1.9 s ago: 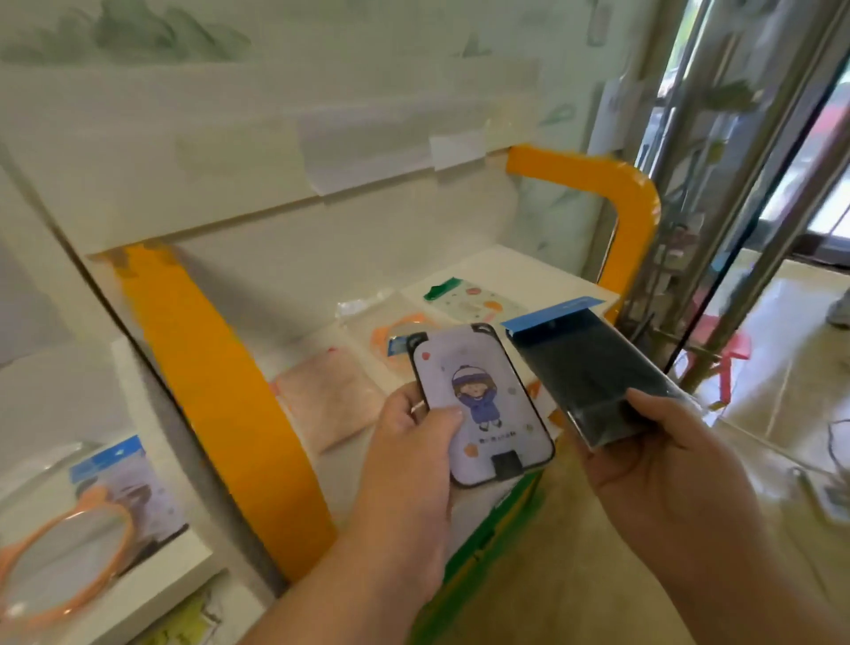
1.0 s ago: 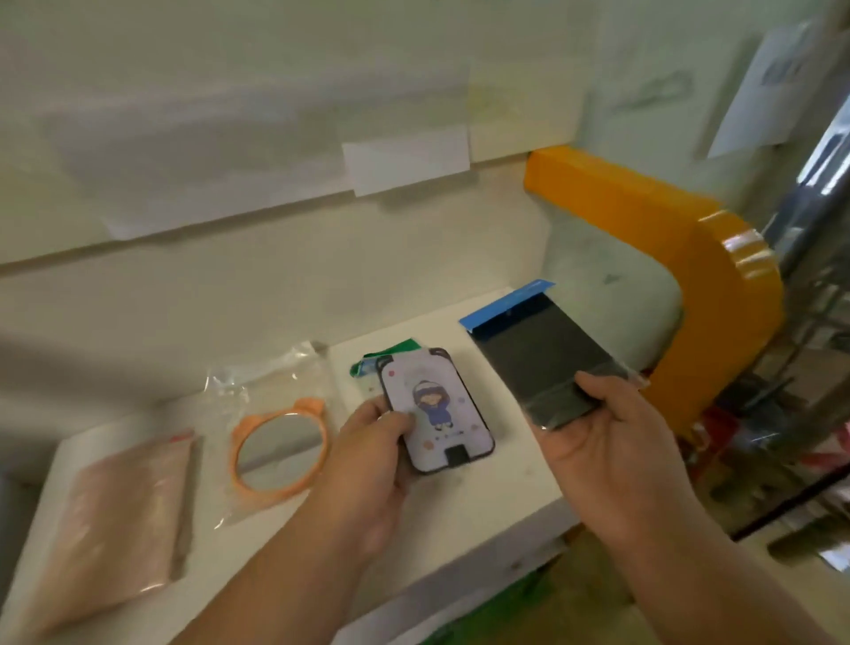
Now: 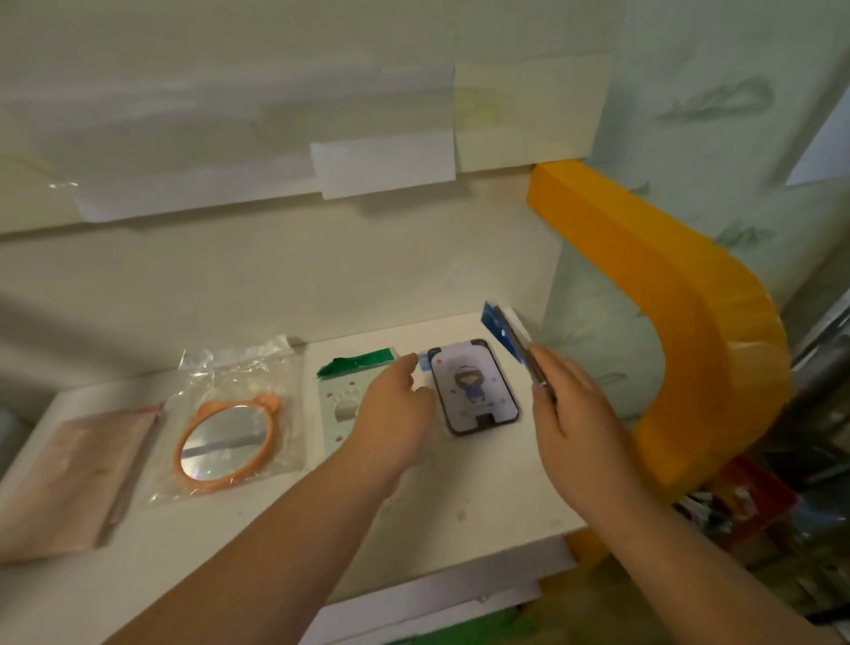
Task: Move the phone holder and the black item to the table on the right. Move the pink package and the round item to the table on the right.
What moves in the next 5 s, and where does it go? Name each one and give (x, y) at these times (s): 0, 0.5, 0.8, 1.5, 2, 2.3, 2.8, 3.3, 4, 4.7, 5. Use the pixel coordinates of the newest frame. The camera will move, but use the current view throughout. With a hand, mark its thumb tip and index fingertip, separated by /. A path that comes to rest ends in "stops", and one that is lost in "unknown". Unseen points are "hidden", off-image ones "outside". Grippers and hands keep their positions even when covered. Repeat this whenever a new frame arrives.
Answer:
black-backed cartoon phone holder: (515, 346) (471, 374) (467, 382) (481, 377) stops
left hand: (418, 390)/(411, 349) (359, 396)/(375, 368) (345, 400)/(361, 368) (126, 499)/(133, 422) unknown
right hand: (533, 389)/(528, 345) (459, 416)/(457, 375) (450, 435)/(451, 383) (255, 451)/(256, 404) unknown

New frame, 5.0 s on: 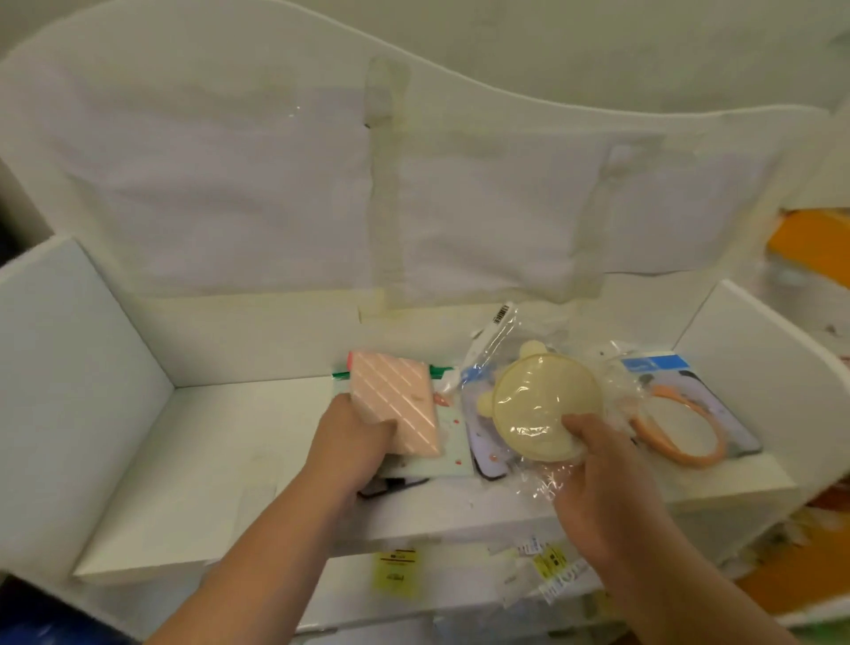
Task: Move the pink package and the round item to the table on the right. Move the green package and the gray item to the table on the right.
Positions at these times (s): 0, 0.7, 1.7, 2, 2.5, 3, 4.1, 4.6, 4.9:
pink quilted package: (396, 403) (532, 412) outside outside outside (827, 419) (771, 414) stops
cream round mirror in clear bag: (546, 406) (798, 434) outside outside outside outside outside outside outside
left hand: (391, 419)/(380, 410) (555, 453)/(548, 397) outside outside outside outside outside outside outside
right hand: (560, 419)/(553, 400) outside/(835, 402) outside outside outside outside outside outside outside

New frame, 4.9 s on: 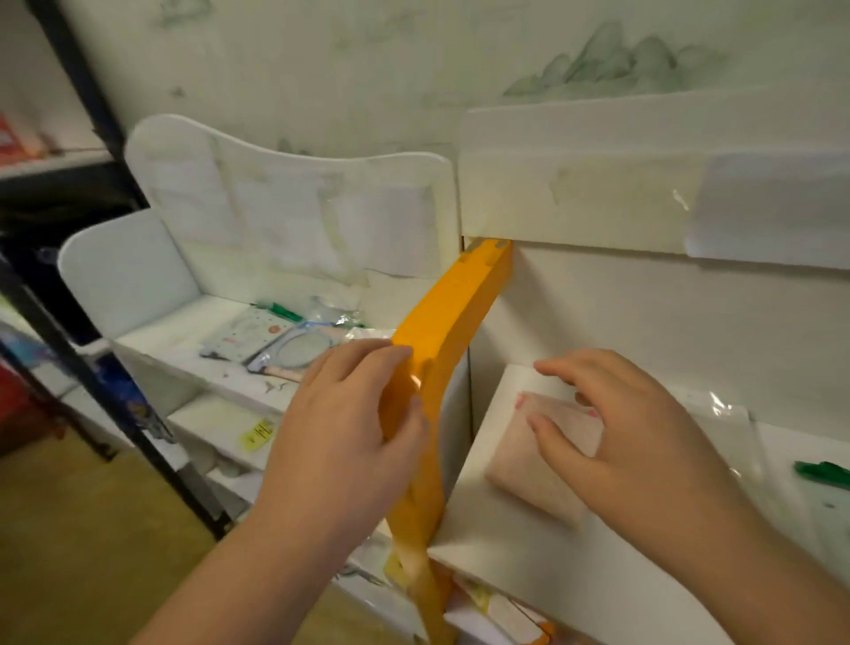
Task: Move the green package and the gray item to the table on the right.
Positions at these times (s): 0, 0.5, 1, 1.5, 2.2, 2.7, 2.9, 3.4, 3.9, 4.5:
pale green package with red decorations: (248, 334) (248, 334) (248, 334) (245, 332) (259, 307) (267, 342) (267, 342) (281, 364) (309, 418) outside
pale green Happy Day footprint package: hidden hidden hidden hidden (211, 316) (223, 322) (216, 312) (198, 303) (178, 329) (324, 523)
left hand: (416, 390)/(416, 343) (130, 396)/(137, 355) (132, 380)/(141, 350) (147, 321)/(152, 300) (190, 323)/(202, 307) (227, 333)/(235, 306) (218, 315)/(223, 308) (201, 303)/(208, 298) (197, 327)/(183, 319) (333, 483)/(352, 472)
right hand: (533, 423)/(528, 375) (186, 395)/(185, 356) (185, 387)/(195, 360) (205, 352)/(227, 326) (222, 308)/(213, 298) (220, 327)/(235, 328) (218, 323)/(236, 323) (227, 346)/(244, 346) (216, 406)/(243, 400) outside

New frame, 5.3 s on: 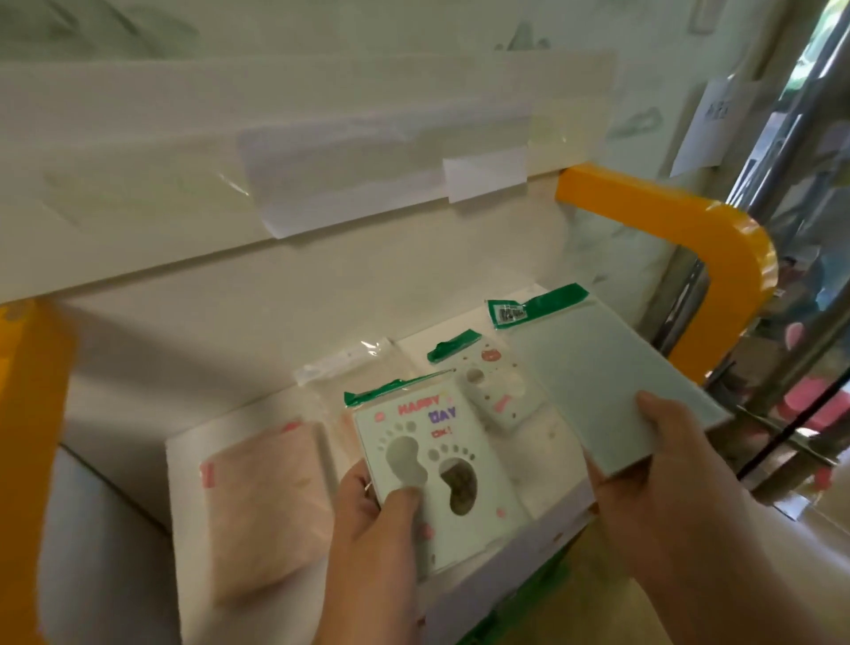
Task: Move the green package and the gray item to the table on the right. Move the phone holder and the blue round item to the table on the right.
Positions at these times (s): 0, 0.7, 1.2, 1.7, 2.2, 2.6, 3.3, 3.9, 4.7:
pale green package with red decorations: (608, 380) (632, 319) (602, 314) (500, 371) (495, 380) stops
pale green Happy Day footprint package: (436, 469) (515, 366) (538, 362) hidden hidden hidden hidden hidden hidden
left hand: (411, 491)/(404, 457) (496, 383)/(476, 359) (505, 370)/(476, 330) (465, 378)/(443, 341) (474, 378)/(447, 338) (423, 409)/(396, 362) unknown
right hand: (634, 380)/(650, 390) (658, 315)/(642, 307) (620, 320)/(615, 316) (531, 424)/(500, 384) (537, 382)/(503, 358) (489, 359)/(464, 339) unknown

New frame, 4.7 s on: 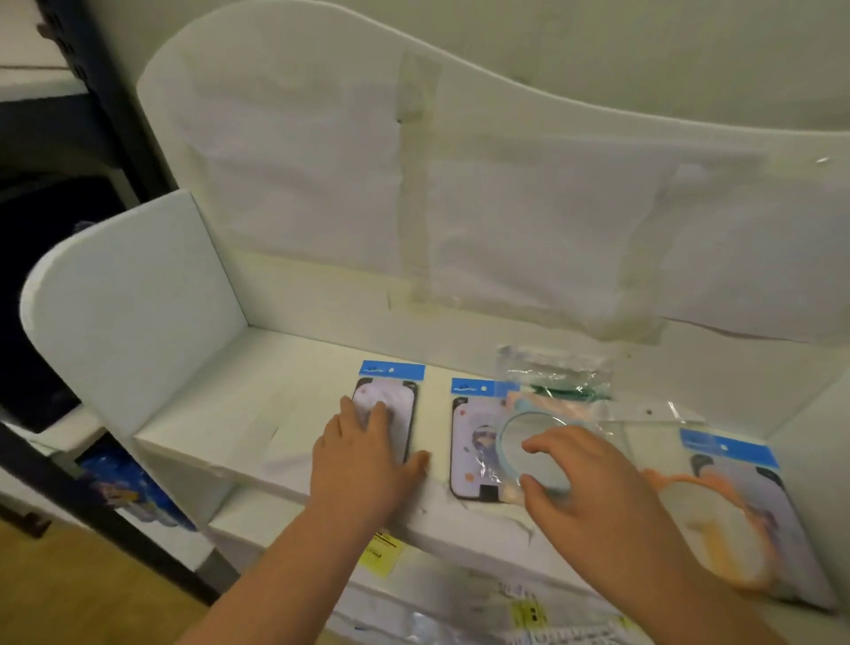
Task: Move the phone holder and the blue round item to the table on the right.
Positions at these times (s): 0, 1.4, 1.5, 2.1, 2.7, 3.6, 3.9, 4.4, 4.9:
cartoon girl phone holder: (384, 412) (352, 415) (356, 415) (612, 468) hidden outside outside outside outside
blue round mirror in clear bag: (542, 450) (551, 437) (548, 427) outside hidden hidden outside outside outside
left hand: (425, 448)/(383, 408) (335, 400)/(340, 404) (339, 397)/(345, 401) (609, 459)/(620, 431) unknown
right hand: (521, 481)/(515, 451) (504, 452)/(517, 408) (525, 441)/(530, 398) outside unknown

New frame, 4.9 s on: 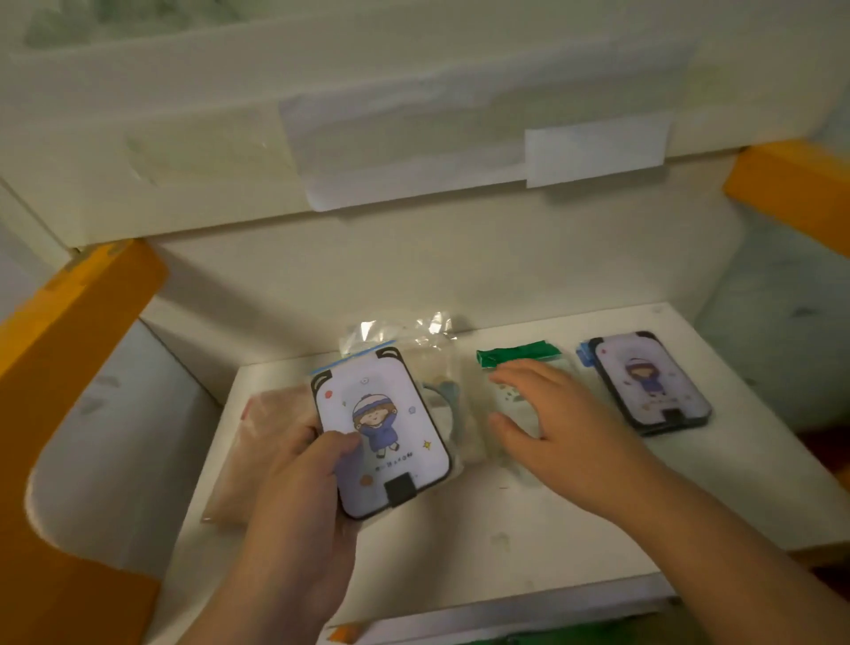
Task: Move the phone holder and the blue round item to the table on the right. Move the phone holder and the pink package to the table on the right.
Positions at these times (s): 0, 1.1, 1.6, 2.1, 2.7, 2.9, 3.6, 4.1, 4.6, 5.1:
cartoon girl phone holder: (380, 430) (732, 380) (690, 391) hidden hidden hidden hidden hidden hidden hidden
left hand: (364, 441)/(379, 396) (666, 360)/(675, 331) (424, 468)/(377, 383) outside outside outside outside outside outside outside
right hand: (490, 411)/(483, 368) (809, 460)/(785, 402) (518, 431)/(502, 384) outside outside outside outside outside outside outside

